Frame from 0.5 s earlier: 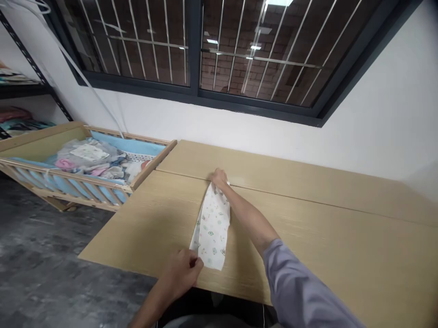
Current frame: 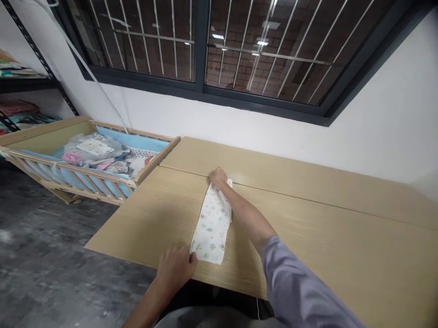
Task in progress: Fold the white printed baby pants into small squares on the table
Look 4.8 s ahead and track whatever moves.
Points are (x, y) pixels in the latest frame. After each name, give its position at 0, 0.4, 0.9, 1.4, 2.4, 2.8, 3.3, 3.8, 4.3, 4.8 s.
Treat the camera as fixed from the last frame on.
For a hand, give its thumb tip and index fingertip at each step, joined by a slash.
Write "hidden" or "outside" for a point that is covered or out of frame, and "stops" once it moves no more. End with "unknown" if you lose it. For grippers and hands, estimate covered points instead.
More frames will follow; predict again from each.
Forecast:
white printed baby pants: (214, 221) (216, 218) (216, 216) (213, 219) (217, 216) (217, 225) (223, 221) (221, 202) (223, 202) (220, 200)
left hand: (191, 253)/(187, 261) (212, 276)/(210, 250) (207, 286)/(216, 256) (206, 290)/(215, 256) (202, 254)/(205, 248) (193, 279)/(207, 276) (200, 249)/(213, 246) (219, 182)/(218, 182) (224, 206)/(216, 193) (223, 235)/(212, 224)
right hand: (210, 174)/(213, 173) (193, 215)/(186, 201) (202, 248)/(191, 234) (210, 207)/(203, 194) (220, 231)/(213, 223) (217, 298)/(216, 273) (234, 263)/(228, 256) (232, 186)/(230, 184) (223, 192)/(221, 180) (209, 227)/(199, 211)

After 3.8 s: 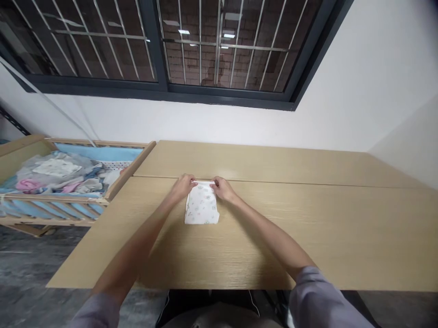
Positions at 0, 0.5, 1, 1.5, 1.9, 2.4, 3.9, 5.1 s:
left hand: (196, 184)/(196, 184) (204, 208)/(195, 196) (207, 238)/(196, 228) (206, 237)/(196, 222) (204, 236)/(197, 224) (186, 228)/(193, 225) (200, 198)/(197, 188) (198, 214)/(198, 201)
right hand: (212, 185)/(209, 184) (201, 193)/(199, 181) (191, 233)/(179, 218) (195, 206)/(187, 195) (199, 193)/(194, 181) (215, 225)/(213, 220) (209, 197)/(212, 181) (212, 215)/(211, 197)

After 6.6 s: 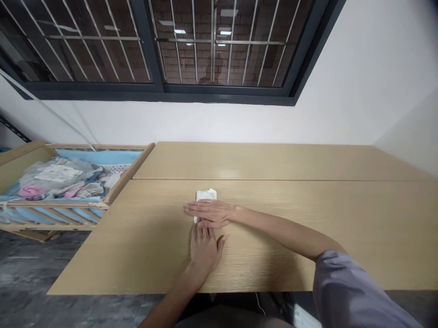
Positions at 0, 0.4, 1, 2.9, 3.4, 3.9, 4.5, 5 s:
white printed baby pants: hidden hidden hidden outside outside (171, 270) (211, 227) (211, 215)
left hand: (222, 237)/(210, 225) (221, 235)/(210, 219) (208, 221)/(201, 213) unknown
right hand: (199, 226)/(185, 212) (203, 215)/(191, 204) (210, 189)/(207, 177) outside outside (211, 243)/(206, 231) (236, 176)/(233, 176) (233, 176)/(229, 174)

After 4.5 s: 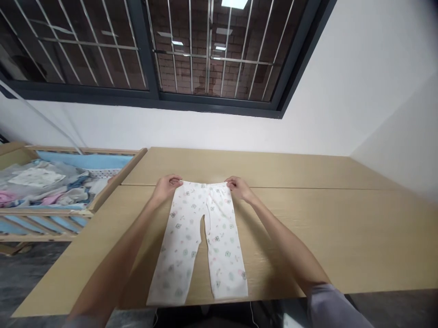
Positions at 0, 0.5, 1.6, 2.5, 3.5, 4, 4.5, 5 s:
white printed baby pants: (201, 236) (202, 223) (201, 223) (185, 232) (186, 226) (186, 225) (185, 229) (185, 229)
left hand: (185, 182)/(181, 182) (190, 182)/(186, 179) (244, 259)/(239, 266) (160, 271)/(160, 284) (192, 295)/(186, 270) (187, 298)/(189, 268) (187, 300)/(189, 271) (186, 295)/(188, 269)

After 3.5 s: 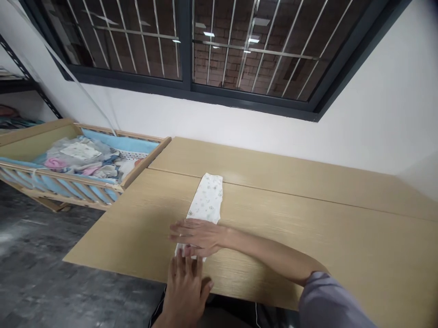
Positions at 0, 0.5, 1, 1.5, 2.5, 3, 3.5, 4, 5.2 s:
white printed baby pants: (204, 214) (203, 213) (202, 218) (201, 217) (210, 234) (215, 217) (212, 205) stops
left hand: (203, 279)/(200, 255) (199, 280)/(203, 254) (199, 282)/(202, 256) (198, 278)/(201, 254) (191, 290)/(199, 297) (202, 218)/(207, 216) (208, 184)/(209, 183) (216, 231)/(206, 220) (210, 239)/(205, 226)
right hand: (184, 255)/(170, 239) (189, 243)/(178, 228) (198, 204)/(190, 193) (202, 190)/(197, 180) (216, 297)/(213, 287) (224, 222)/(220, 218) (221, 188)/(222, 188) (205, 211)/(198, 195) (209, 190)/(204, 180)

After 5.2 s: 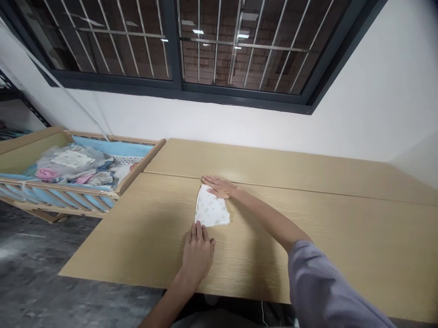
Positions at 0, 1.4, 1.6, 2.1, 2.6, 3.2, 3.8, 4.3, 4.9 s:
white printed baby pants: (211, 207) (215, 201) (215, 200) (216, 198) (215, 200) (215, 199) (220, 192) (217, 203) (217, 202)
left hand: (211, 241)/(205, 228) (203, 194)/(205, 195) (203, 191)/(206, 192) (224, 210)/(216, 191) (213, 213)/(205, 194) (209, 212)/(212, 200) (210, 197)/(206, 192) (210, 207)/(206, 205) (231, 236)/(220, 226)
right hand: (207, 191)/(201, 181) (227, 194)/(225, 195) (226, 192)/(226, 190) (217, 213)/(215, 192) (221, 213)/(224, 194) (225, 215)/(224, 195) (225, 182)/(227, 170) (214, 192)/(215, 184) (210, 223)/(197, 210)

